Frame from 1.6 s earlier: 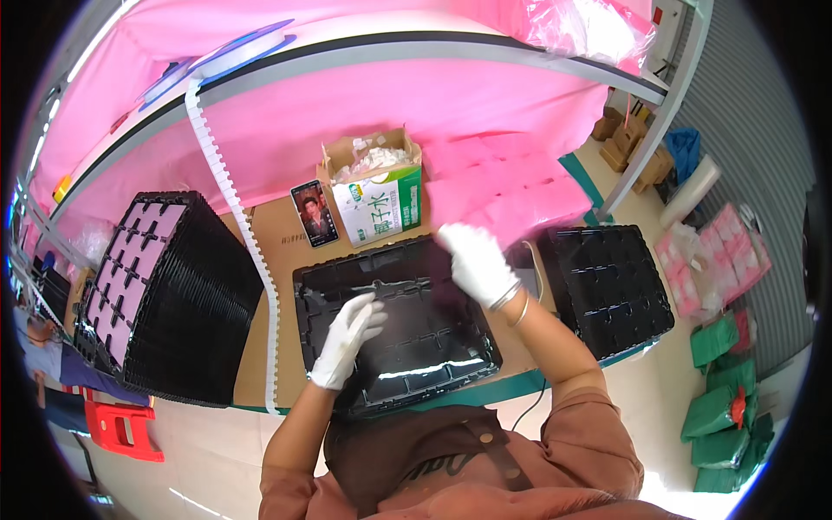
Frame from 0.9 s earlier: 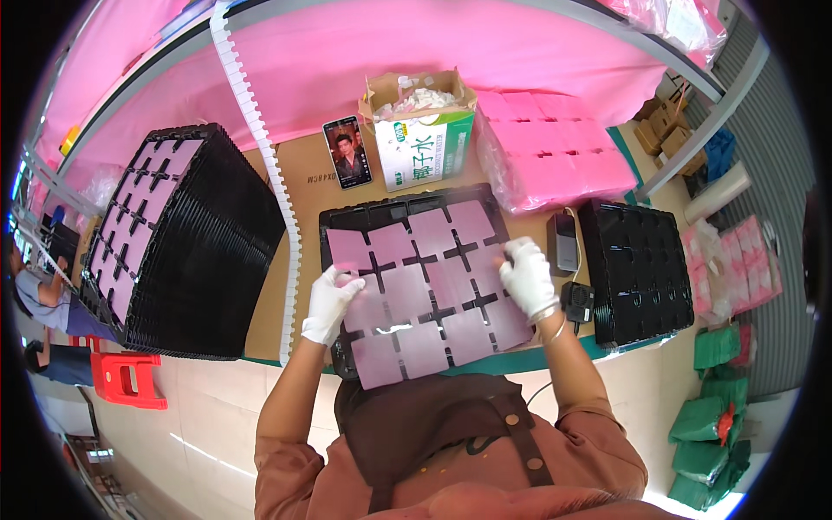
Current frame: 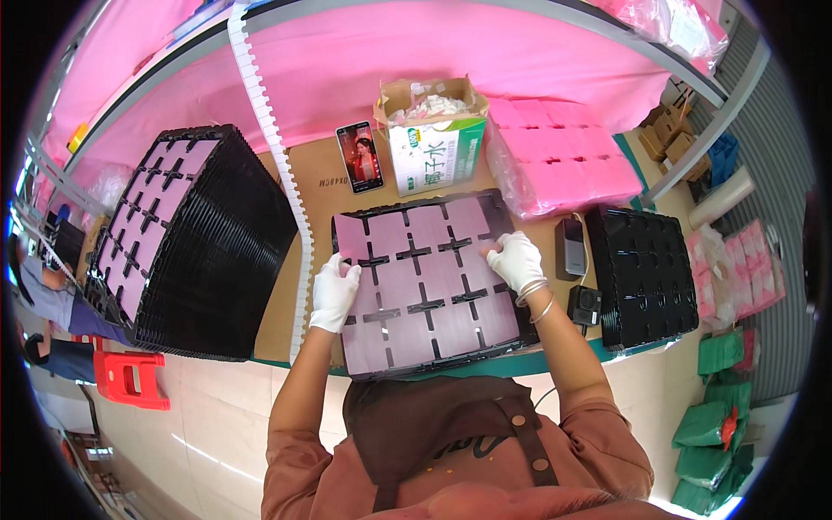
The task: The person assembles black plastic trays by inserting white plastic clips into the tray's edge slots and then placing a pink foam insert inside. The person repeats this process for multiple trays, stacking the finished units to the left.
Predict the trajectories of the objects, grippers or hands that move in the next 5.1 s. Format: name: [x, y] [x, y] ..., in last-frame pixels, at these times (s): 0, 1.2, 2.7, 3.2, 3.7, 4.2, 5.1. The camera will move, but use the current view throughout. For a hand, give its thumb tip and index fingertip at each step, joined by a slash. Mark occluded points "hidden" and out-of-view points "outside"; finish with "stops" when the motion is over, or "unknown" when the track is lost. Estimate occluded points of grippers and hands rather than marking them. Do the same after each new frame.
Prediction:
pink foam insert sheet: [421, 282] [434, 283] [410, 264] [119, 228] [149, 216] stops
black plastic tray: [429, 286] [434, 286] [406, 269] [122, 231] [152, 219] stops
long white strip of tabs: [279, 156] [279, 156] [279, 156] [279, 156] [279, 156] [274, 212] [275, 218]
left hand: [357, 268]/[349, 254] [345, 263]/[329, 243] [328, 358]/[303, 341] [100, 318]/[99, 314] [121, 301]/[124, 298] [299, 347]/[277, 341] [299, 305]/[303, 311]
right hand: [484, 252]/[501, 250] [505, 224]/[512, 214] [554, 300]/[551, 282] [460, 331]/[456, 324] [451, 336]/[446, 328] [426, 341]/[420, 335] [329, 338]/[329, 336]

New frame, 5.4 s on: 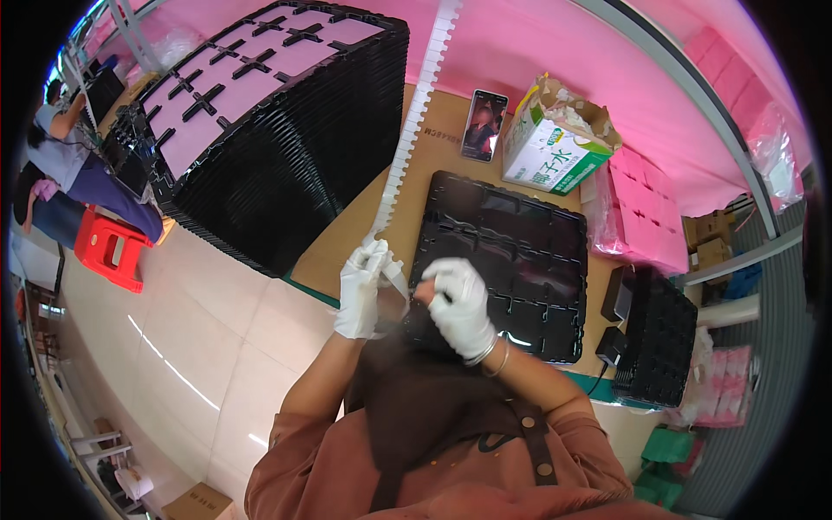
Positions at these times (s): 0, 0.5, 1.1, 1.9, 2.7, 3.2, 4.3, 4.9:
long white strip of tabs: [412, 123] [412, 128] [405, 130] [401, 145] [424, 141] [404, 136] [433, 143] [448, 145]
small white tab: [422, 294] [459, 206] stops
small white tab: hidden hidden [423, 275] [435, 315] hidden hidden hidden [432, 313]
small white tab: hidden hidden hidden hidden [436, 291] [562, 239] [570, 240] [570, 240]
small white tab: hidden hidden hidden hidden hidden hidden [458, 284] [540, 310]
left hand: [384, 245]/[388, 250] [424, 269]/[423, 273] [413, 258]/[412, 266] [387, 263]/[390, 265] [421, 269]/[424, 265] [425, 279]/[424, 274] [446, 281]/[445, 278] [416, 273]/[417, 278]
right hand: [425, 293]/[430, 289] [456, 208]/[465, 203] [423, 282]/[426, 274] [435, 308]/[447, 299] [437, 297]/[444, 292] [569, 239]/[570, 237] [458, 296]/[454, 288] [546, 313]/[547, 313]

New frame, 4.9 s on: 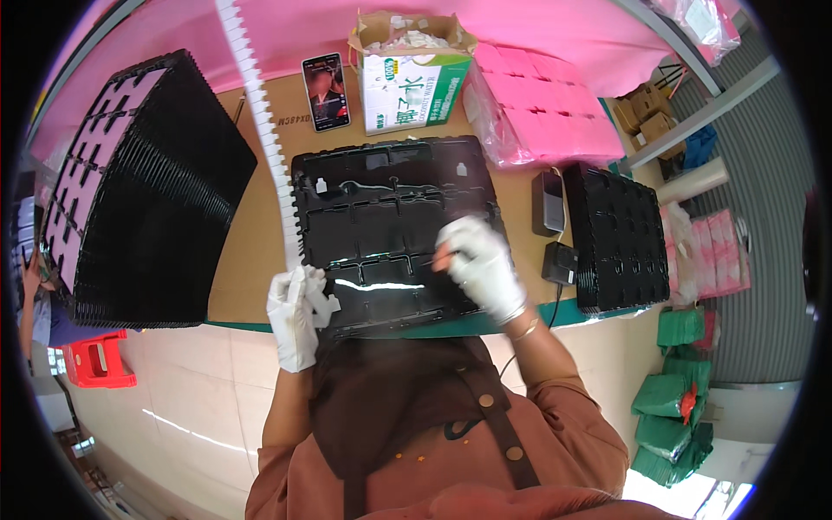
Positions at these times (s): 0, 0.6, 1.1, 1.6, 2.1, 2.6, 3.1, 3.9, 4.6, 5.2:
long white strip of tabs: [269, 136] [255, 148] [258, 149] [259, 151] [259, 151] [258, 155] [259, 156] [258, 155] [258, 156] [254, 149]
small white tab: [438, 261] [484, 273] [487, 271] [486, 273] [492, 273] [486, 273] [486, 274] [487, 273] [487, 272] [488, 204]
left hand: [298, 271]/[303, 275] [309, 282]/[311, 285] [310, 282]/[312, 286] [311, 281]/[312, 285] stops
right hand: [449, 262]/[447, 263] [484, 267]/[493, 254] [504, 272]/[495, 265] [493, 266]/[490, 263] [506, 270]/[500, 268] [489, 267]/[493, 263] [494, 274]/[497, 271] [496, 270]/[495, 263] [491, 270]/[495, 266] [492, 202]/[491, 205]

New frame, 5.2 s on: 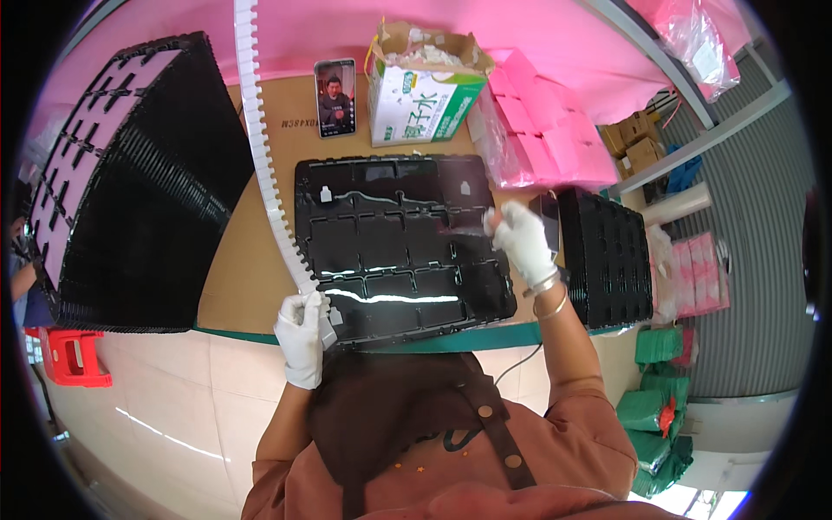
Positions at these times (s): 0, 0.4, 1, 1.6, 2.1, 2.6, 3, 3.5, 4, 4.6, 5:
long white strip of tabs: [257, 149] [257, 128] [255, 128] [254, 133] [255, 133] [261, 126] [261, 134] [260, 138] [260, 136] [261, 146] [258, 145]
small white tab: [326, 194] [326, 194] [326, 194] [326, 194] [326, 194] [326, 194] [328, 195] [330, 199] [336, 180] [331, 193] [331, 189]
right hand: [494, 222]/[491, 224] [461, 50]/[453, 41] [479, 191]/[467, 184] [468, 188]/[469, 186] [477, 167]/[474, 167] [395, 131]/[380, 130] [346, 190]/[340, 187] [344, 193]/[342, 190] [353, 168]/[347, 170] [338, 187]/[342, 176] [340, 184]/[341, 177]

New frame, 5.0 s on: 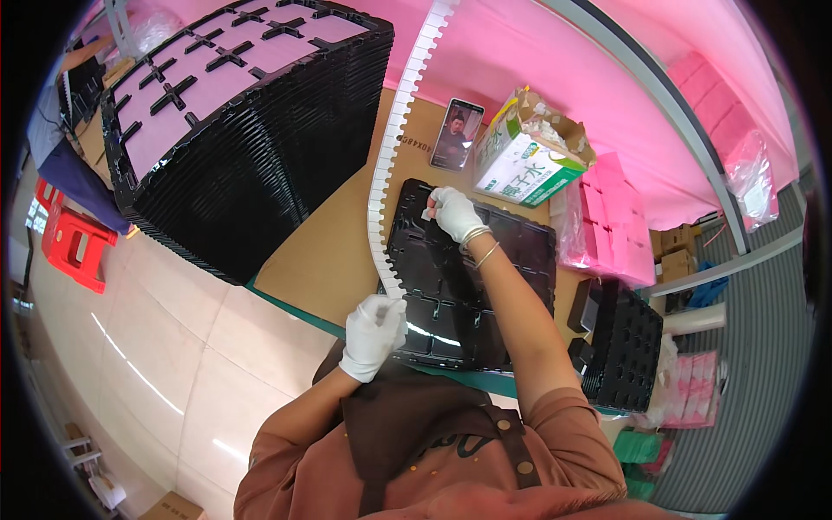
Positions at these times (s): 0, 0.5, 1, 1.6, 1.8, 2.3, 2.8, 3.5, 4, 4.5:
right hand: [431, 212]/[434, 207] [432, 220]/[434, 217] [431, 213]/[433, 212] [432, 222]/[433, 217] [430, 219]/[436, 211] [434, 211]/[435, 208] [434, 213]/[436, 212] [425, 211]/[435, 214] [425, 213]/[433, 212] [497, 153]/[496, 152]

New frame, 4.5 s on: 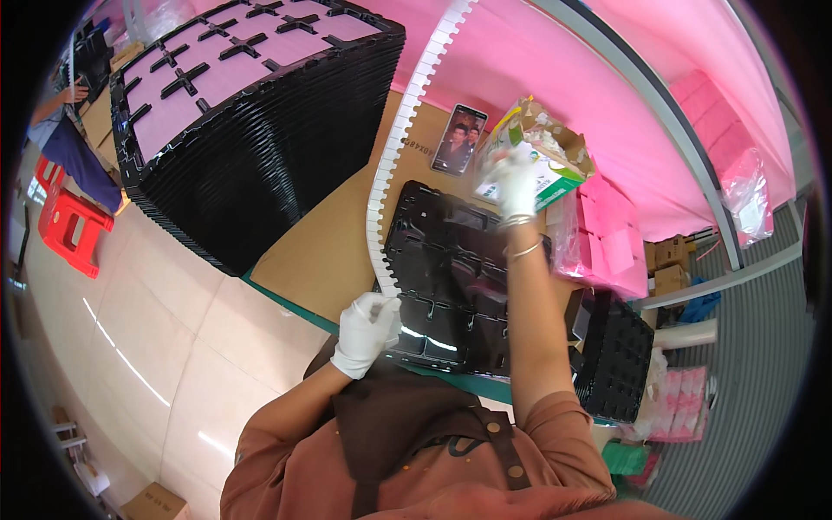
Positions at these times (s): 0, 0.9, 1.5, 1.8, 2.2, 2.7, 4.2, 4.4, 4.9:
right hand: [499, 160]/[498, 158] [432, 214]/[432, 212] [429, 215]/[432, 208] [429, 215]/[432, 209] [431, 214]/[432, 208] [429, 213]/[431, 207] [431, 215]/[431, 210] [429, 213]/[430, 211] [438, 202]/[436, 201]

